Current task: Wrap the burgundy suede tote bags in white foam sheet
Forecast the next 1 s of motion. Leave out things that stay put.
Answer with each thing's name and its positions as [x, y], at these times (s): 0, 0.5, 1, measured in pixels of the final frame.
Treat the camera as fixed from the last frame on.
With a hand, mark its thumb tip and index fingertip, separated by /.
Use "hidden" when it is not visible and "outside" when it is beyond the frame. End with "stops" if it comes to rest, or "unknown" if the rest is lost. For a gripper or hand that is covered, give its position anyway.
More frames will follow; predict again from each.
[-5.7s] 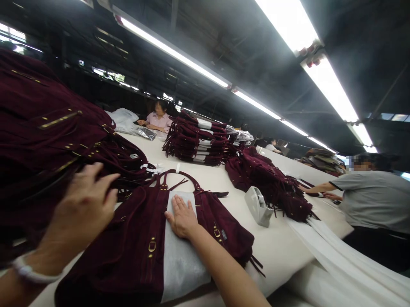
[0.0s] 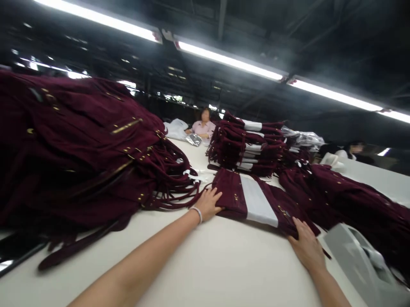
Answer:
burgundy suede tote bag: [90, 124] [63, 122] [55, 112]
left hand: [224, 210]/[221, 194] [104, 173]/[116, 154] [59, 93]/[70, 101]

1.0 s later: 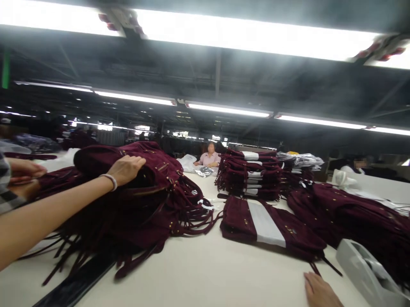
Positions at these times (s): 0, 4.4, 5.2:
burgundy suede tote bag: [131, 169] outside [224, 303]
right hand: [311, 290]/[301, 281] outside outside

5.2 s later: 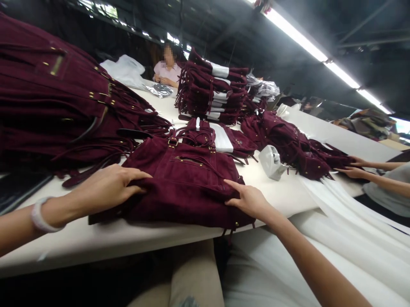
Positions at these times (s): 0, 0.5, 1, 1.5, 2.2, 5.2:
burgundy suede tote bag: [183, 183] [181, 186] [179, 180] [179, 174] [181, 174] [180, 187]
left hand: [146, 185]/[154, 181] [148, 216]/[155, 195] [159, 193]/[156, 190] [151, 196]/[161, 193] [137, 200]/[165, 201] [110, 177]/[121, 180]
right hand: [228, 200]/[224, 181] [206, 225]/[208, 196] [211, 201]/[215, 192] [215, 195]/[209, 196] [235, 209]/[224, 195] [238, 181]/[236, 184]

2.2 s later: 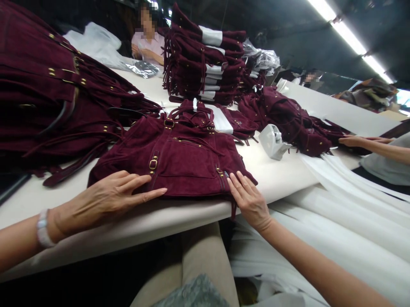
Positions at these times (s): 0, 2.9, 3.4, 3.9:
burgundy suede tote bag: [178, 162] [180, 175] [178, 176] [174, 177]
left hand: [131, 193]/[163, 192] [94, 171]/[109, 174] unknown
right hand: [238, 194]/[226, 180] [239, 164]/[237, 168] [237, 153]/[232, 162] [238, 160]/[239, 159]

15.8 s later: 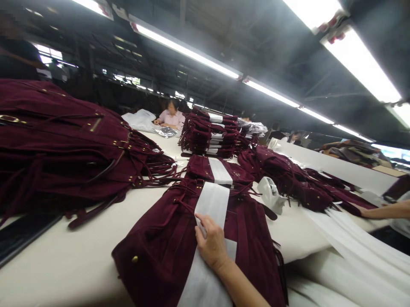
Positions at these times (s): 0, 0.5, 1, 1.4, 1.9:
white foam sheet strip: [210, 239] [211, 234] [211, 236] [214, 243] [235, 181]
right hand: [199, 228]/[194, 214] [201, 223]/[197, 211] [205, 218]/[201, 208] [215, 211]/[213, 205] [249, 175]/[247, 175]

